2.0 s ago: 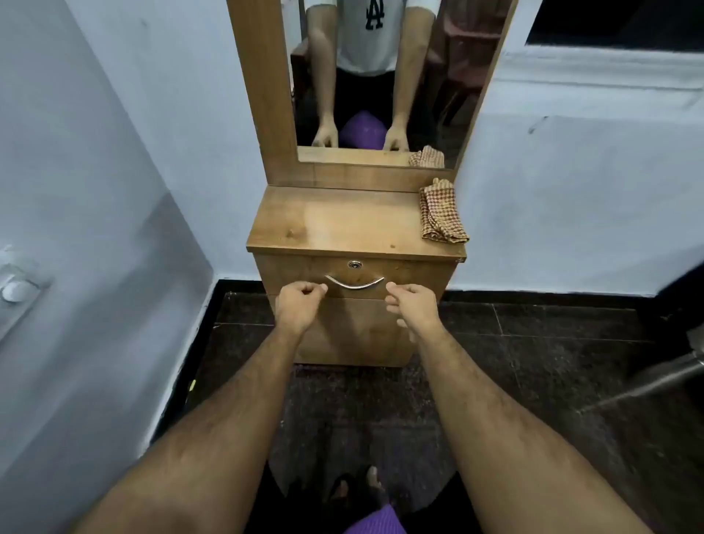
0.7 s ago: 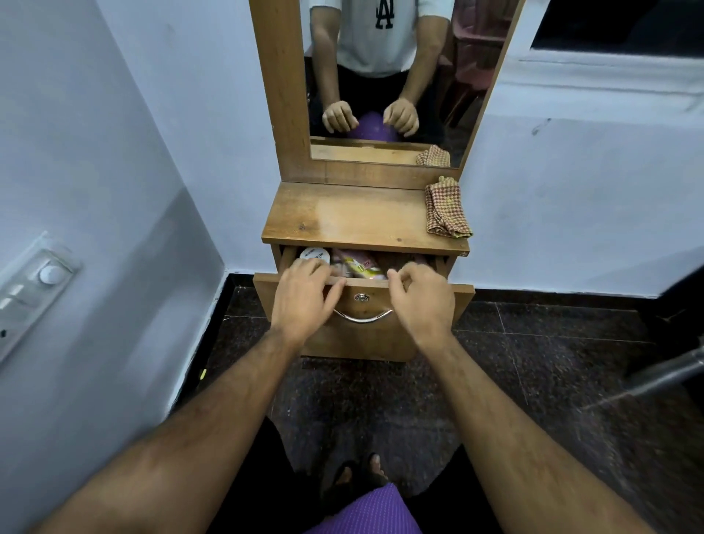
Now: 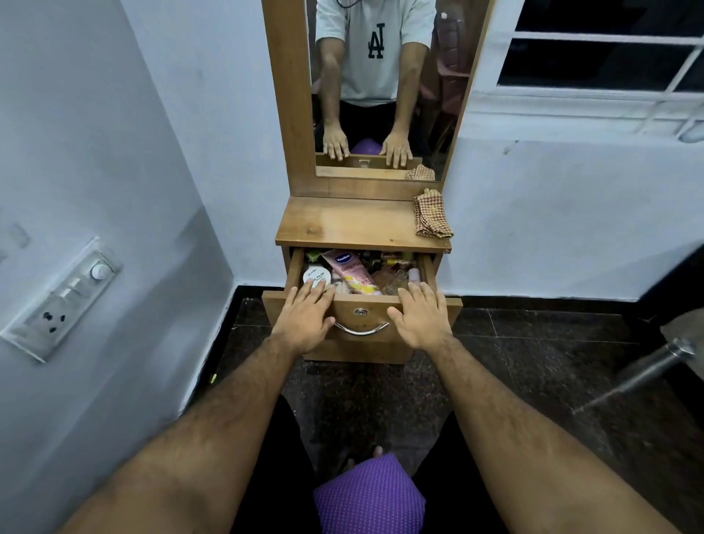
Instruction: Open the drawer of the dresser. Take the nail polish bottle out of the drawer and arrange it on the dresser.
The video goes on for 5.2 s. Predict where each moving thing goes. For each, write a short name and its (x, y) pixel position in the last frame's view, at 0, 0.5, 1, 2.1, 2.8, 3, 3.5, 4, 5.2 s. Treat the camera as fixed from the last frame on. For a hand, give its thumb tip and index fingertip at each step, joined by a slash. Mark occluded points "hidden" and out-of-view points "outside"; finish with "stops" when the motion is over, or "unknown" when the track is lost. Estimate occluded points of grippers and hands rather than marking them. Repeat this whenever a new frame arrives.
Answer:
wooden drawer with metal handle: (361, 308) (361, 322) (361, 332) (362, 347) stops
pink Vaseline tube: (352, 273) (352, 273) (352, 273) (352, 273) (347, 305) (357, 309) (356, 345) stops
green nail polish bottle: (313, 257) (313, 257) (313, 257) (313, 257) (313, 257) (313, 257) (311, 274) (313, 278) (298, 258)
left hand: (333, 313)/(331, 280) (330, 332)/(330, 298) (330, 346)/(329, 308) (317, 302)/(315, 301) (306, 296)/(308, 285) (303, 295)/(307, 284) (302, 285)/(319, 271) (311, 290)/(319, 281) (311, 281)/(297, 266)
right hand: (391, 305)/(400, 288) (392, 326)/(401, 305) (391, 339)/(402, 315) (378, 313)/(382, 319) (341, 321)/(355, 298) (352, 322)/(360, 294) (358, 305)/(357, 297) (351, 290)/(350, 292) (315, 278)/(318, 269)

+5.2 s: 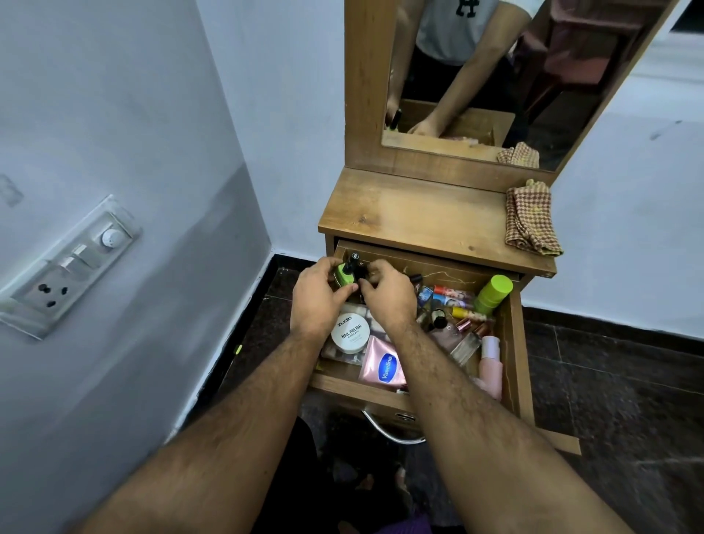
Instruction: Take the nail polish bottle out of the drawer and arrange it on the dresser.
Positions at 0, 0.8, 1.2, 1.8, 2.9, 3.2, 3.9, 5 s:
green nail polish bottle: (345, 273) (344, 268) (348, 199) (360, 171) (361, 165) stops
beige nail polish bottle: (361, 272) (377, 270) (398, 205) (385, 172) (383, 169) (381, 167) (382, 160) (384, 160)
left hand: (355, 284)/(341, 262) (354, 278)/(337, 254) (364, 210)/(341, 192) (372, 179)/(351, 160) (360, 175)/(355, 175) (362, 176)/(357, 171) (361, 174)/(361, 169) (355, 278)/(367, 277)
right hand: (361, 279)/(366, 267) (375, 279)/(381, 266) (393, 214)/(399, 205) (385, 180)/(387, 170) (383, 180)/(392, 169) (384, 180)/(386, 176) (385, 175)/(380, 167) (387, 276)/(384, 273)

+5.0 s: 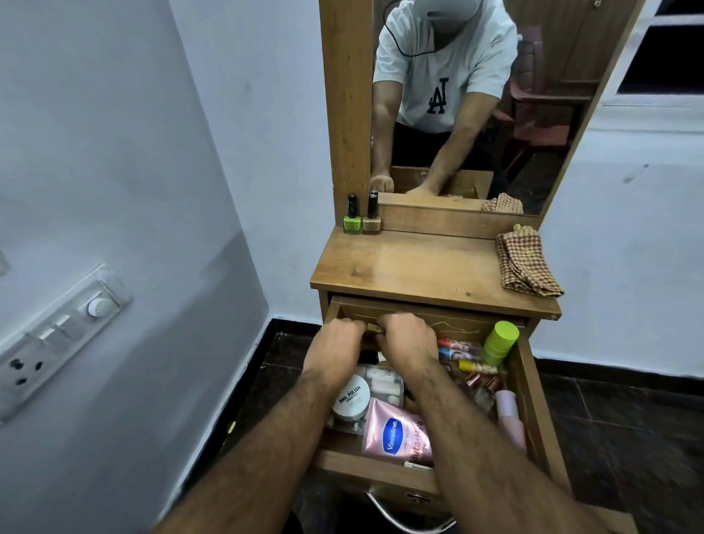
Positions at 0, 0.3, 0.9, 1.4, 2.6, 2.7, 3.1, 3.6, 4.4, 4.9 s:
dark nail polish bottle with white cap: (374, 356) (374, 356) (379, 362) (382, 363) (346, 236) (348, 234) (349, 227) stops
yellow nail polish bottle: (374, 328) (372, 336) (420, 327) (411, 333) (377, 238) (373, 236) (373, 230) stops
left hand: (351, 334)/(364, 333) (338, 318)/(351, 306) (371, 350)/(382, 348) (374, 362)/(388, 354) (339, 239)/(339, 228) (341, 237)/(340, 227) (345, 232)/(342, 220) (350, 235)/(349, 234) (353, 236)/(352, 228) (352, 322)/(359, 322)
right hand: (385, 330)/(382, 327) (376, 335)/(379, 328) (424, 338)/(432, 330) (419, 349)/(416, 336) (377, 247)/(379, 239) (375, 243)/(377, 235) (376, 235)/(382, 219) (365, 241)/(367, 237) (375, 239)/(371, 238) (409, 313)/(404, 312)

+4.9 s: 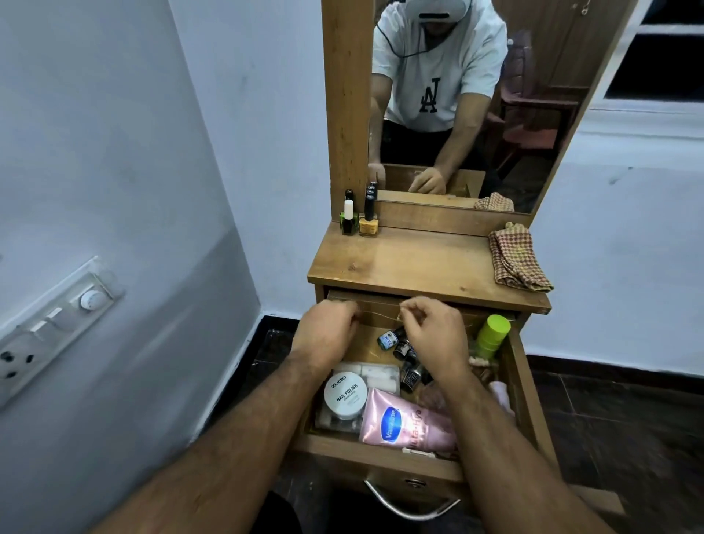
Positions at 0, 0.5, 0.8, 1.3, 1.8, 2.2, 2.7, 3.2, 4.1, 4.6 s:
dark maroon nail polish bottle: hidden hidden hidden (374, 313) (360, 309) (349, 267) (346, 237) (346, 229) stops
black nail polish bottle with blue-white label: (389, 339) (389, 339) (389, 339) (390, 335) (375, 339) (395, 306) (380, 237) (369, 232) stops
left hand: (349, 315)/(356, 315) (347, 335)/(349, 337) (351, 334)/(353, 336) (371, 319)/(366, 314) (364, 313)/(358, 301) (358, 271)/(344, 261) (351, 244)/(342, 233) (348, 238)/(339, 223) (344, 234)/(340, 223) (344, 232)/(339, 223)
right hand: (406, 306)/(401, 305) (421, 324)/(415, 324) (409, 323)/(416, 332) (379, 332)/(403, 334) (377, 349)/(387, 343) (387, 308)/(395, 295) (374, 243)/(378, 232) (367, 239)/(376, 225) (368, 241)/(366, 233) (372, 237)/(367, 236)

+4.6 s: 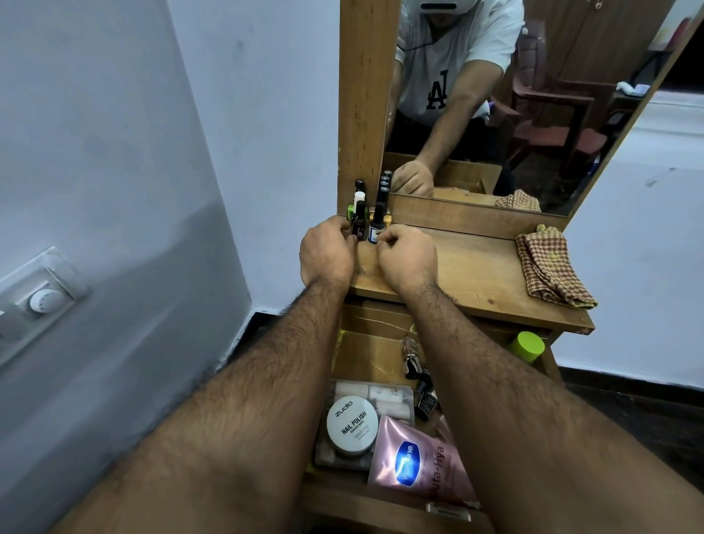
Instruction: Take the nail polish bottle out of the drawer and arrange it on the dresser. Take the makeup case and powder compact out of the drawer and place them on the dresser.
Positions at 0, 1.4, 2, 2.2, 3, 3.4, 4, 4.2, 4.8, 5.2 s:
pink Vaseline tube: (427, 466) (427, 466) (470, 483) (506, 456) hidden hidden hidden hidden hidden hidden
clear plastic makeup case: (367, 422) (367, 422) (367, 422) (367, 422) (382, 430) (379, 431) (399, 384) (406, 363) (383, 278) (365, 268)
left hand: (352, 229)/(346, 219) (383, 374)/(390, 365) (377, 379)/(383, 371) (378, 378)/(382, 370) (397, 420)/(376, 395) (365, 374)/(376, 366) (359, 337)/(345, 325) (372, 339)/(365, 332) (346, 256)/(338, 272) (335, 255)/(315, 259)
right hand: (384, 237)/(378, 236) (446, 376)/(447, 384) (417, 400)/(435, 426) (470, 359)/(472, 380) (394, 416)/(395, 387) (386, 431)/(399, 405) (425, 364)/(425, 353) (433, 348)/(436, 331) (410, 293)/(415, 281) (385, 289)/(389, 269)

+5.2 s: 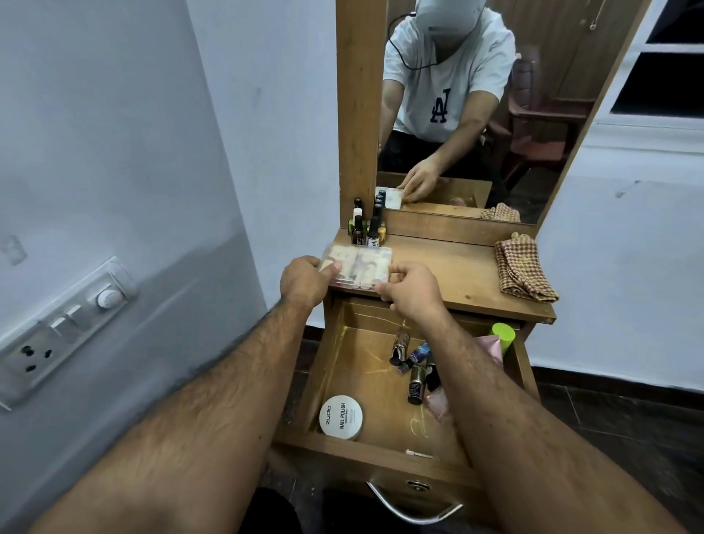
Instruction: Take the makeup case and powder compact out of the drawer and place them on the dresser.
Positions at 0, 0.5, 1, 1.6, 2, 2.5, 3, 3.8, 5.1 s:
pink Vaseline tube: (489, 351) (489, 351) (489, 351) (489, 351) (489, 351) (489, 351) (489, 351) hidden (477, 375)
round white compact: (341, 417) (341, 417) (341, 417) (338, 421) (350, 400) (371, 343) (361, 259) (356, 253) (368, 256)
left hand: (337, 259)/(320, 264) (337, 261)/(317, 258) (349, 325)/(353, 320) (326, 355)/(341, 348) (337, 352)/(340, 342) (356, 341)/(352, 333) (348, 259)/(345, 257) (336, 240)/(334, 243) (422, 355)/(424, 347)
right hand: (378, 286)/(382, 270) (377, 284)/(385, 266) (370, 344)/(369, 354) (342, 430)/(354, 409) (359, 400)/(366, 383) (380, 346)/(386, 335) (380, 268)/(379, 261) (381, 259)/(373, 258) (485, 387)/(497, 358)

